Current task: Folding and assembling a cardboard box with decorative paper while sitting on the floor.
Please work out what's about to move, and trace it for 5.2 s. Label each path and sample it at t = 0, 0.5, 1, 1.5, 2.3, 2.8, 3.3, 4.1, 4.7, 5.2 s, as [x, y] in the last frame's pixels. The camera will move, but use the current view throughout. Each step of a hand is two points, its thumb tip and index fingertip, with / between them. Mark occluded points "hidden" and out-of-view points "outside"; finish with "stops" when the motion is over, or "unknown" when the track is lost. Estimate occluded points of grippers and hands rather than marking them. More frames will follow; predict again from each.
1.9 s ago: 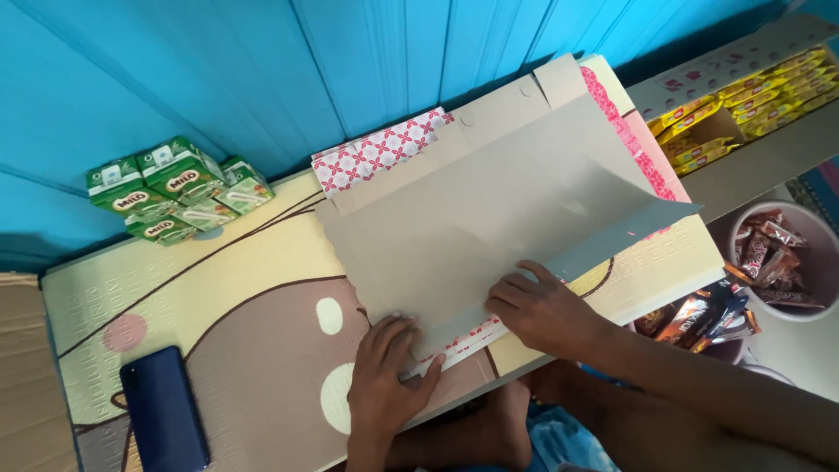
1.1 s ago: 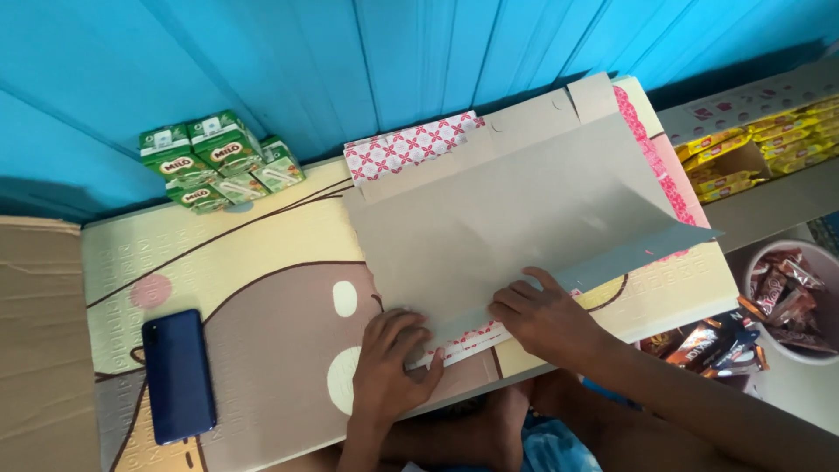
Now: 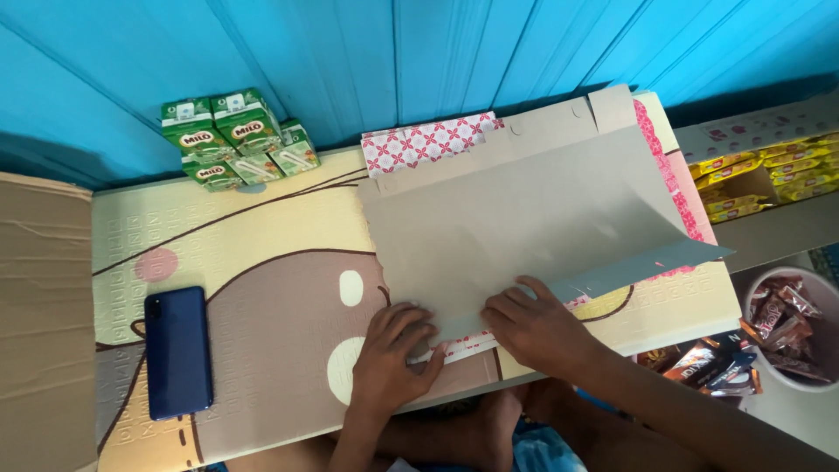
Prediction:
left hand: [443, 345]/[434, 334] [441, 344]/[429, 318] [439, 344]/[424, 315] [439, 345]/[422, 315] [437, 350]/[423, 317] [436, 351]/[424, 317] [437, 353]/[425, 320] [466, 347]/[472, 327] [463, 346]/[472, 327] [450, 348]/[460, 327]
right hand: [502, 328]/[492, 316] [489, 333]/[480, 321] [480, 339]/[469, 325] [469, 337]/[460, 324] [455, 342]/[449, 332] [451, 346]/[439, 334] [467, 360]/[443, 333] [528, 326]/[514, 310] [522, 326]/[508, 309] [513, 328]/[499, 311]

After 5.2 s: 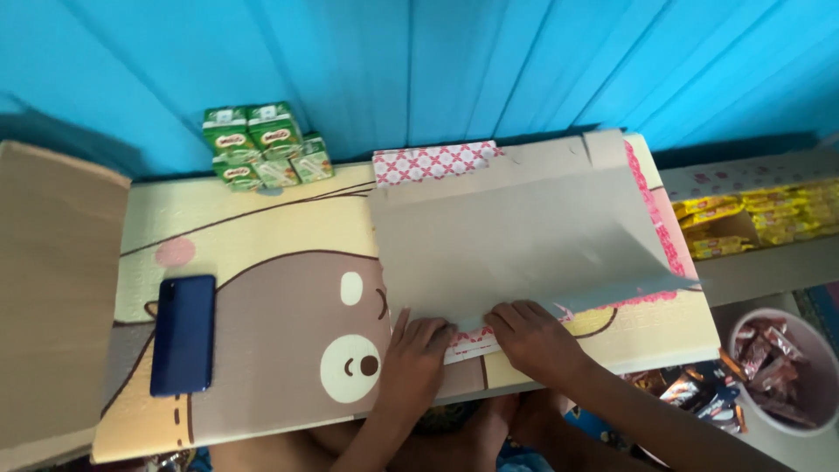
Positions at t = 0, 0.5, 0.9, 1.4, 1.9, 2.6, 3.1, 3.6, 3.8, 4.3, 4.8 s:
flat grey cardboard box blank: [519, 241] [468, 274] [485, 299] [509, 301] [510, 295] [503, 293] stops
left hand: [441, 348]/[451, 329] [347, 333]/[327, 317] [389, 299]/[376, 271] [415, 246]/[410, 218] [423, 226]/[427, 200] [414, 231]/[417, 203] [423, 237]/[424, 207] [421, 235]/[425, 211] [426, 239]/[434, 218] [420, 234]/[416, 224] [419, 239]/[416, 227]
right hand: [500, 336]/[489, 318] [405, 334]/[387, 318] [408, 320]/[410, 307] [435, 244]/[433, 209] [429, 241]/[426, 205] [430, 237]/[427, 200] [425, 236]/[423, 204] [426, 241]/[423, 205] [427, 244]/[423, 206] stops

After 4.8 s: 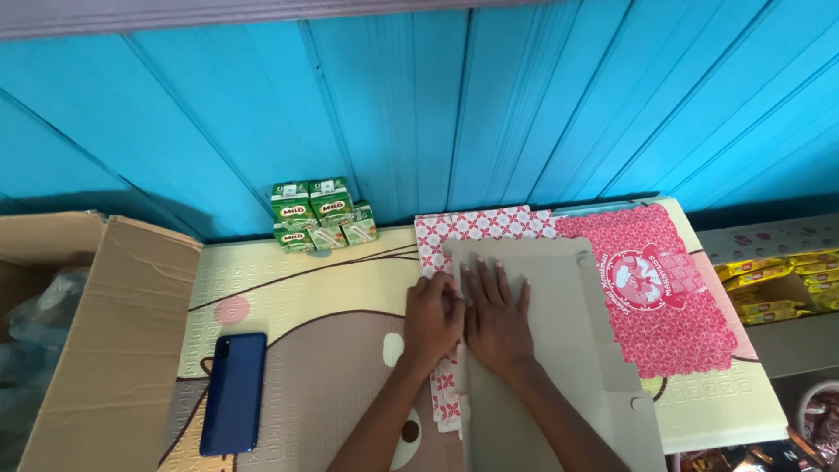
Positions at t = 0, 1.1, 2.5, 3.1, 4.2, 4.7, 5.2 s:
left hand: [460, 300]/[458, 288] [471, 309]/[468, 299] [472, 315]/[470, 301] [474, 314]/[466, 315] [470, 332]/[465, 310] stops
right hand: [470, 307]/[463, 271] [469, 309]/[465, 273] [471, 316]/[466, 278] [473, 315]/[467, 276] [476, 330]/[470, 288] [474, 332]/[467, 293] [475, 335]/[469, 296]

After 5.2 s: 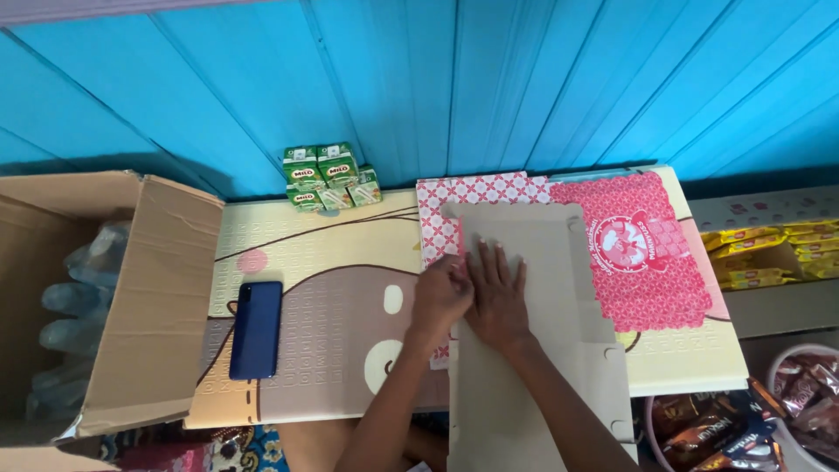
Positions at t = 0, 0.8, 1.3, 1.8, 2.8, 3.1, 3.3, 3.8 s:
left hand: [464, 285]/[464, 267] [469, 278]/[467, 272] [454, 281]/[455, 267] [451, 265]/[454, 244] [470, 261]/[462, 236] [472, 263]/[461, 228] [466, 259]/[457, 230] [468, 257]/[459, 229]
right hand: [470, 292]/[467, 256] [462, 300]/[465, 258] [467, 293]/[466, 256] [472, 272]/[468, 241] [466, 256]/[463, 224] stops

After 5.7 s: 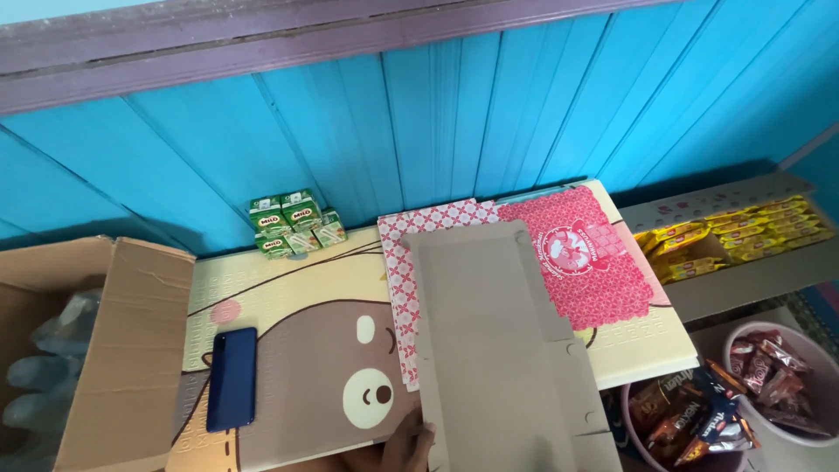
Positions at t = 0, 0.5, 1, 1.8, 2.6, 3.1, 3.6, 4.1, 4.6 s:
flat grey cardboard box blank: [502, 347] [536, 327] [524, 287] [523, 278] stops
left hand: [430, 434]/[434, 411] outside/[519, 469] outside/[465, 471] [456, 368]/[457, 357] [457, 354]/[457, 357] [448, 372]/[439, 349] [440, 365]/[435, 355] [436, 364]/[435, 354] [433, 364]/[430, 350]

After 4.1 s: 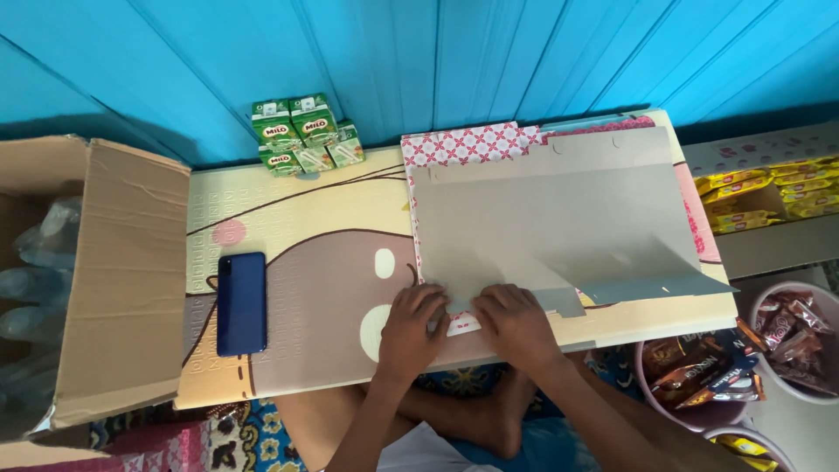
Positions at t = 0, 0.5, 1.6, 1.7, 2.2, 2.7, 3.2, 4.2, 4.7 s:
right hand: [476, 312]/[476, 305] [460, 308]/[461, 305] [464, 310]/[462, 299] [474, 310]/[471, 304] [477, 311]/[474, 310] [502, 312]/[501, 305] [510, 308]/[505, 303] [472, 317]/[466, 307] [461, 319]/[454, 301]

